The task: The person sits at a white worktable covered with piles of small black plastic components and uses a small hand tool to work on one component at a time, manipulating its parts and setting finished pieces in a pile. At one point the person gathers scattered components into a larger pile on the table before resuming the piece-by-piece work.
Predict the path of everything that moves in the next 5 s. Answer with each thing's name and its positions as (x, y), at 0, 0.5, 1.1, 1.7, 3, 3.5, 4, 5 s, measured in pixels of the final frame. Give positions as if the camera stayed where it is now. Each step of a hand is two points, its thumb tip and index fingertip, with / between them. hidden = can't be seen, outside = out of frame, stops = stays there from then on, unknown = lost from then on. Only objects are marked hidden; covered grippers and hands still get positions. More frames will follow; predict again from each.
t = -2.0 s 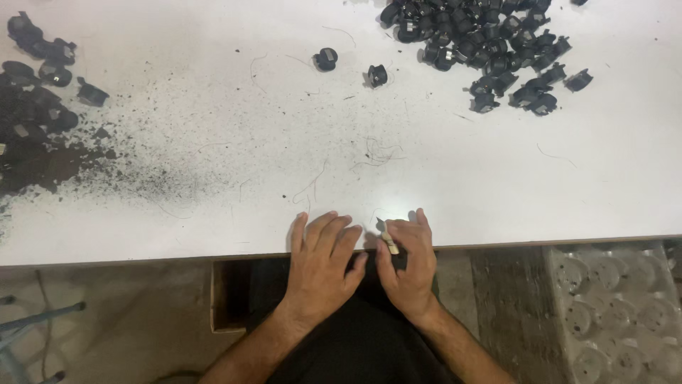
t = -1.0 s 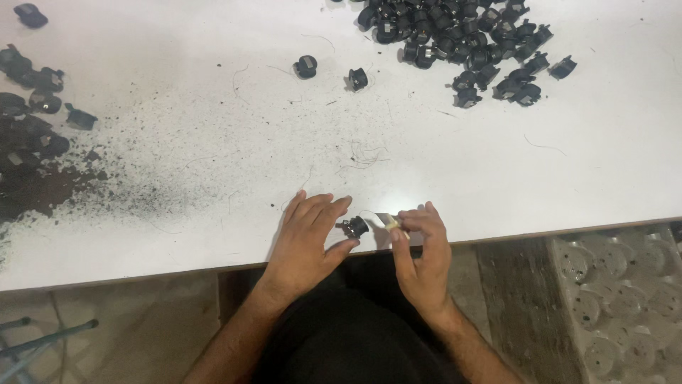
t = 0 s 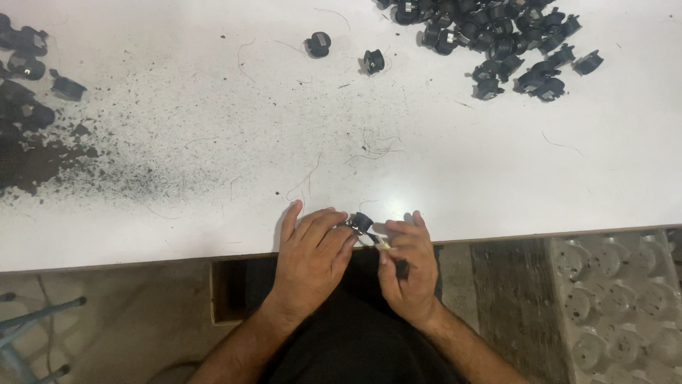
small blade with taped handle: (382, 244) (376, 247) (374, 249) (374, 248) hidden (395, 217) (382, 204) (366, 249)
left hand: (354, 241)/(351, 231) (350, 237)/(350, 228) (355, 235)/(352, 229) (348, 234)/(344, 238) (343, 235)/(346, 233) (349, 237)/(343, 211) (346, 228)/(345, 222) (348, 244)/(341, 242)
right hand: (386, 251)/(391, 248) (367, 246)/(374, 236) (365, 245)/(371, 238) (365, 243)/(370, 238) (359, 246)/(364, 247) (390, 241)/(388, 226) (364, 235)/(376, 215) (365, 255)/(370, 251)

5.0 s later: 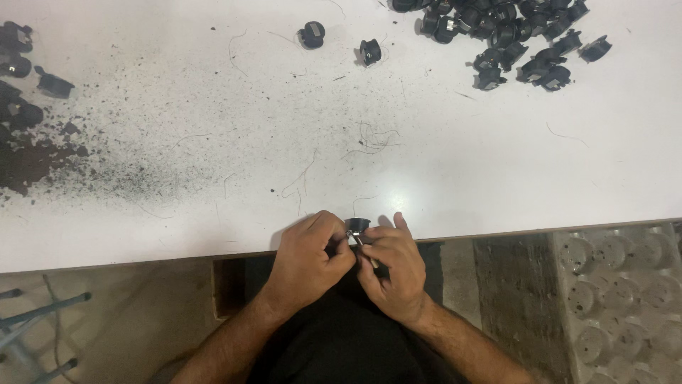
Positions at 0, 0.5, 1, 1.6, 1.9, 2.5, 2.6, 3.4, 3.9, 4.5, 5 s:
small blade with taped handle: (362, 247) (470, 192) (464, 182) (446, 182) (371, 205) (379, 219) (380, 227) (357, 255) (353, 258) (354, 259) (366, 207)
black plastic bobbin: (358, 227) (445, 166) (544, 94) stops
black plastic bobbin: (369, 52) (369, 52) (369, 52) (356, 123) (350, 225) (347, 226) (346, 226) (345, 227) (342, 227) (341, 226) (348, 222)
left hand: (343, 243)/(336, 241) (347, 144)/(353, 126) (291, 300)/(298, 257) (360, 139)/(366, 123) (349, 245)/(362, 211) (340, 241)/(335, 235) (338, 241)/(333, 239) (343, 245)/(341, 243) (333, 239)/(330, 234) (327, 243)/(327, 237) (339, 227)/(337, 222)
right hand: (361, 254)/(366, 250) (464, 201)/(481, 191) (463, 193)/(473, 181) (453, 205)/(442, 193) (354, 251)/(363, 218) (363, 244)/(370, 229) (370, 247)/(378, 236) (350, 252)/(356, 248) (349, 257)/(354, 257) (345, 250)/(347, 251) (346, 239)/(355, 216)

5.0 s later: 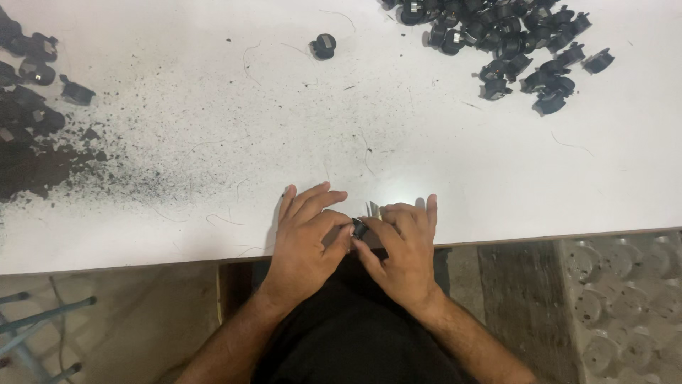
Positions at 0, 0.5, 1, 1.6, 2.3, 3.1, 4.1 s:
small blade with taped handle: (376, 212) (378, 213) (379, 215) (377, 213) (371, 263) (440, 178) (374, 218)
black plastic bobbin: (323, 46) (323, 46) (323, 46) (323, 46) (323, 46) (323, 49) (357, 230)
left hand: (351, 231)/(348, 226) (341, 237)/(339, 240) (338, 239)/(338, 240) (342, 245)/(335, 241) (346, 251)/(341, 249) (341, 56)/(333, 43) (347, 244)/(348, 232)
right hand: (356, 243)/(366, 221) (358, 246)/(368, 223) (360, 247)/(369, 225) (364, 252)/(370, 225) (364, 261)/(366, 254) (441, 194)/(438, 187) (360, 247)/(369, 228)

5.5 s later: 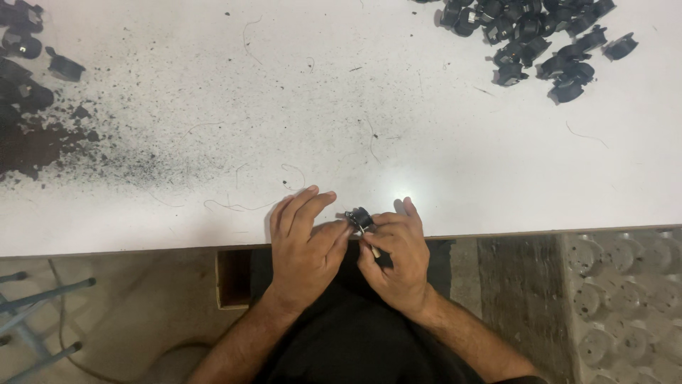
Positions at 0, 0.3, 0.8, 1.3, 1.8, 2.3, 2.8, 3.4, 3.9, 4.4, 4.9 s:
small blade with taped handle: (372, 247) (360, 247) (369, 223) (378, 198) (381, 200) (380, 202) (374, 250) (394, 240) (398, 149) (256, 283) (196, 281)
black plastic bobbin: (359, 219) (356, 219) (356, 218) (357, 215) (359, 218) (359, 220) (368, 220) (380, 206) (451, 115) (484, 84) (484, 84)
left hand: (349, 228)/(344, 224) (343, 234)/(342, 226) (341, 236)/(341, 228) (339, 224)/(345, 207) (341, 229)/(340, 220) (344, 224)/(342, 219) (351, 235)/(345, 233) (356, 234)/(352, 228) (334, 232)/(329, 237) (120, 277)/(119, 272) (129, 232)/(144, 212)
right hand: (363, 242)/(368, 239) (359, 250)/(360, 247) (359, 241)/(357, 242) (361, 235)/(369, 209) (361, 236)/(372, 212) (364, 240)/(372, 215) (369, 252)/(377, 246) (383, 231)/(386, 223) (402, 162)/(408, 156) (265, 287)/(255, 266) (198, 285)/(206, 275)

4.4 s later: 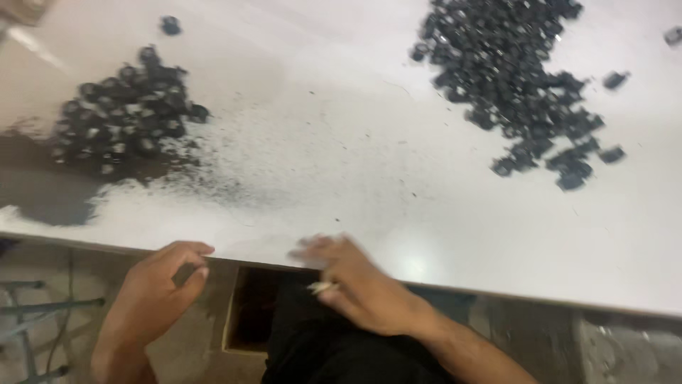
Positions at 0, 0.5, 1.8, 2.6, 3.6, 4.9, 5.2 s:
small blade with taped handle: (322, 287) (271, 280) hidden hidden hidden outside outside
large pile of black components: (506, 75) (506, 75) (506, 75) (506, 75) (605, 110) outside outside
small pile of black components: (128, 115) (128, 115) (228, 111) (301, 91) stops
left hand: (198, 273)/(197, 269) (223, 234)/(235, 221) outside/(277, 1) outside outside outside outside
right hand: (329, 291)/(322, 273) (273, 283)/(278, 276) unknown

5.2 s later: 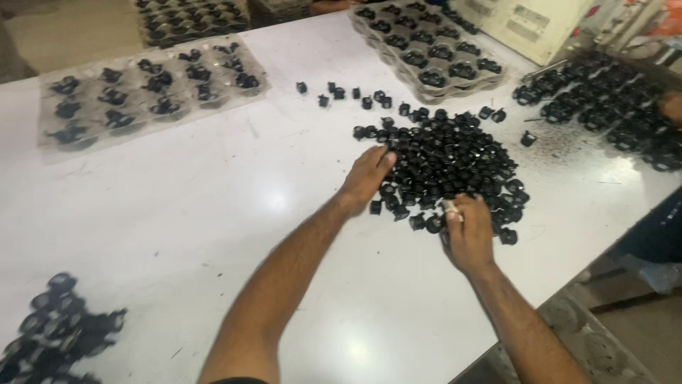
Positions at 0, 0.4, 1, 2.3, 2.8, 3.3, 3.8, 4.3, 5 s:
small blade with taped handle: (451, 208) (343, 275) outside outside outside outside outside outside outside
large pile of black components: (442, 171) (404, 189) stops
small pile of black components: (59, 331) (59, 331) (56, 370) outside stops
left hand: (404, 148)/(391, 138) outside outside outside outside outside outside outside outside
right hand: (449, 205)/(451, 202) (338, 276)/(342, 262) outside outside outside outside outside outside outside

